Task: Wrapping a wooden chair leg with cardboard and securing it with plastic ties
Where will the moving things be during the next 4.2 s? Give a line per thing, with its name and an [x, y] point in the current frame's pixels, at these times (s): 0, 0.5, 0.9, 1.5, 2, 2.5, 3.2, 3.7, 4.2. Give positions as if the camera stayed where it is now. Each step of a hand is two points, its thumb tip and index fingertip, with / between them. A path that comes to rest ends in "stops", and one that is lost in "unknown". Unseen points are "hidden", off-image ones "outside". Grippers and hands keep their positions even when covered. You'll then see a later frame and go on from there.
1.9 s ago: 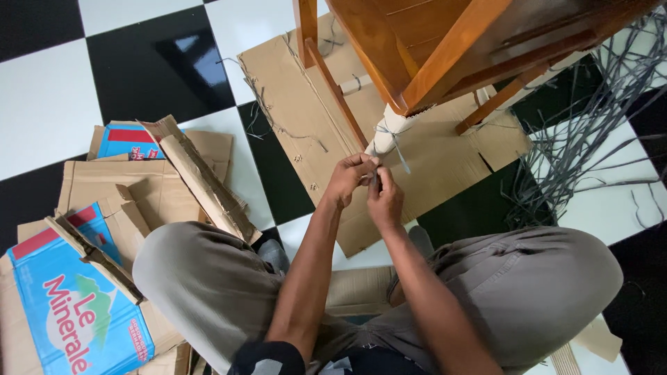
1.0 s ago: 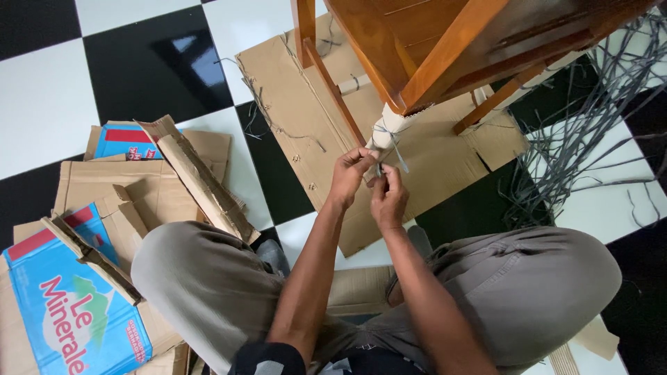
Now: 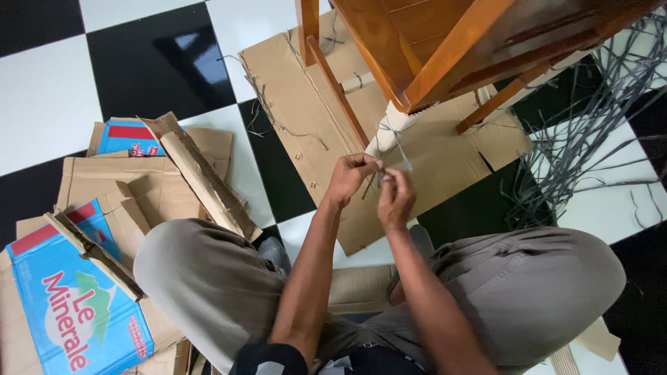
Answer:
grey plastic tie: [376, 170] [375, 165] [378, 159] [381, 161] [382, 159] [383, 160] [379, 155] stops
left hand: [381, 166]/[380, 168] [382, 173]/[383, 167] [377, 168]/[378, 157] [383, 159]/[383, 163] [386, 161]/[387, 164] [379, 171]/[381, 167] [377, 144]/[378, 153] [366, 140]/[386, 149] [381, 166]/[383, 154]
right hand: [385, 175]/[384, 172] [378, 155]/[381, 155] [382, 159]/[384, 161] [388, 172]/[391, 174] [384, 169]/[386, 164] [391, 167]/[385, 156] [385, 161]/[383, 161] [387, 155]/[387, 158] [387, 159]/[388, 162]

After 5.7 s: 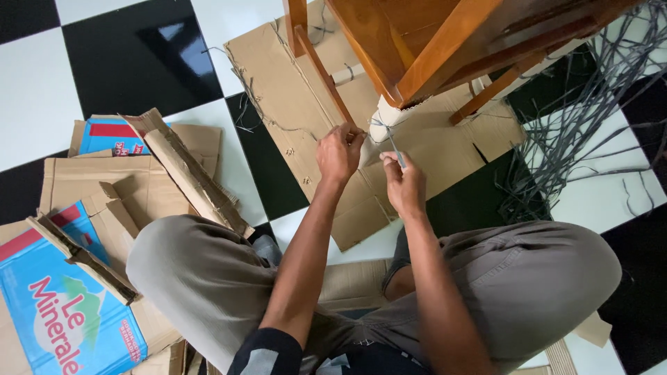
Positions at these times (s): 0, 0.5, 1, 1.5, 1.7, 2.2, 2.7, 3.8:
grey plastic tie: [373, 143] [373, 148] [374, 152] [373, 158] [373, 163] [370, 157] [370, 153] [372, 146]
left hand: [363, 138]/[360, 137] [366, 160]/[364, 160] [381, 164]/[379, 160] [377, 168]/[377, 163] [373, 172]/[377, 163] [365, 163]/[367, 159] [351, 141]/[367, 153] [371, 147]/[372, 155]
right hand: [387, 161]/[382, 156] [391, 156]/[387, 152] [378, 170]/[374, 169] [377, 156]/[381, 153] [381, 154]/[383, 153] [377, 159]/[373, 154] stops

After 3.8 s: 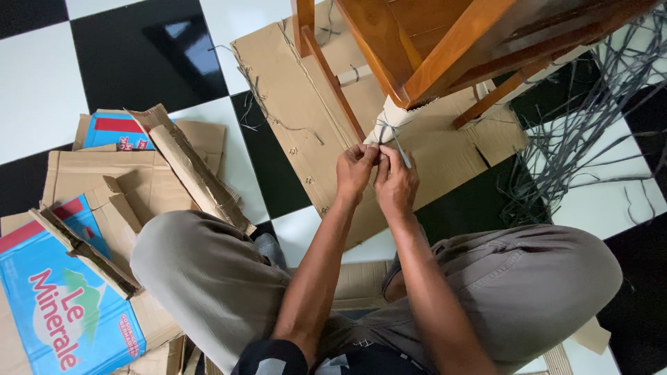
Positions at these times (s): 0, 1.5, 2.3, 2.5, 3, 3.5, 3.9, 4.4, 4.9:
grey plastic tie: [293, 129] [293, 129] [293, 129] [293, 129] [293, 129] [302, 124] [321, 145] [381, 198] [383, 157]
left hand: [377, 146]/[377, 154] [367, 134]/[366, 134] [349, 161]/[347, 158] [342, 165]/[338, 159] [336, 155]/[329, 137] [333, 157]/[329, 146] [352, 179]/[355, 176] [375, 221]/[377, 216] [359, 146]/[362, 124]
right hand: [384, 157]/[378, 150] [389, 161]/[390, 159] [366, 180]/[369, 182] [350, 197]/[355, 193] [330, 229]/[338, 210] [331, 230]/[345, 211] [366, 198]/[362, 201] [397, 182]/[394, 187] [409, 136]/[407, 136]

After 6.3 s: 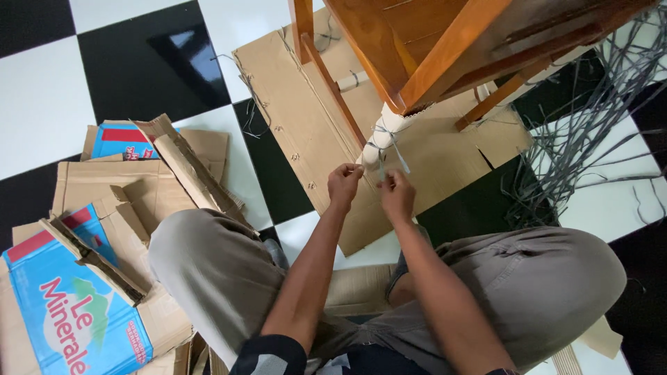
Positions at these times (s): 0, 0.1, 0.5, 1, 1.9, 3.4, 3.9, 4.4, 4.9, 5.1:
right hand: [386, 175]/[383, 179] [377, 181]/[380, 180] [368, 190]/[367, 188] [371, 185]/[376, 186] [369, 183]/[372, 183] [373, 181]/[368, 172] [374, 175]/[373, 173] [374, 176]/[378, 179] stops

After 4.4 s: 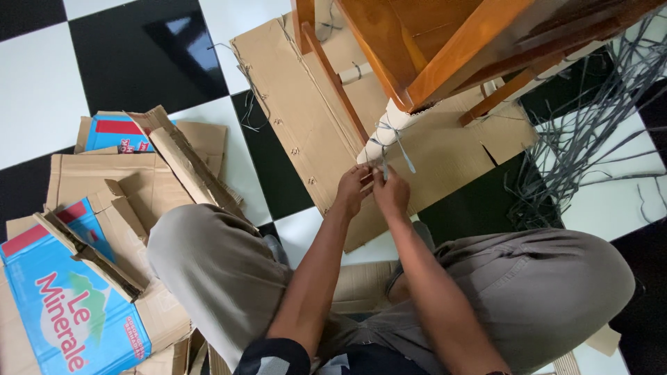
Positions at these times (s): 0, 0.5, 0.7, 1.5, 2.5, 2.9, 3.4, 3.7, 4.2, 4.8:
left hand: [366, 169]/[371, 165] [366, 177]/[372, 168] [369, 177]/[373, 166] [359, 163]/[359, 161] [369, 171]/[368, 166] [373, 175]/[371, 171] [374, 178]/[374, 173] [373, 181]/[374, 173] [366, 179]/[370, 171] [360, 157]/[369, 159]
right hand: [376, 172]/[380, 175] [376, 173]/[378, 175] [378, 173]/[379, 177] [387, 166]/[386, 166] [391, 169]/[390, 174] [373, 176]/[373, 181] [378, 164]/[380, 166] stops

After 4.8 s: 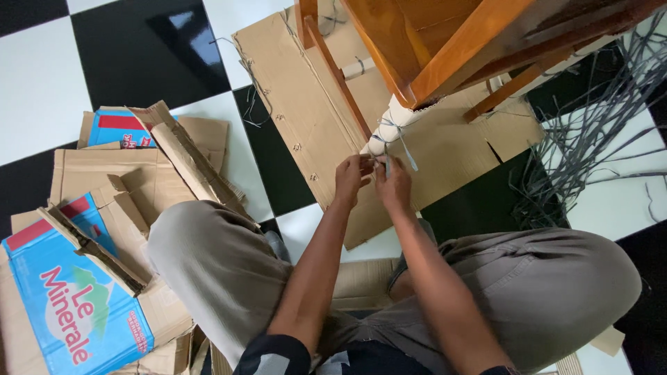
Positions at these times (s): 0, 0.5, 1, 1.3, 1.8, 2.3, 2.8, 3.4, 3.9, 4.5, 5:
left hand: [360, 156]/[369, 157] [371, 160]/[372, 163] [372, 159]/[371, 161] [372, 159]/[373, 162] [373, 160]/[375, 162] [374, 166]/[371, 161] [369, 165]/[369, 164] [362, 154]/[363, 155] [363, 150]/[363, 152] [361, 148]/[364, 150] [358, 170]/[359, 170]
right hand: [378, 165]/[378, 160] [377, 167]/[377, 163] [376, 167]/[375, 162] [382, 164]/[389, 161] [380, 165]/[378, 160] [381, 167]/[376, 162] [380, 169]/[380, 164] [391, 169]/[390, 165] [387, 171]/[390, 170] [382, 174]/[386, 179] [366, 186]/[371, 188]

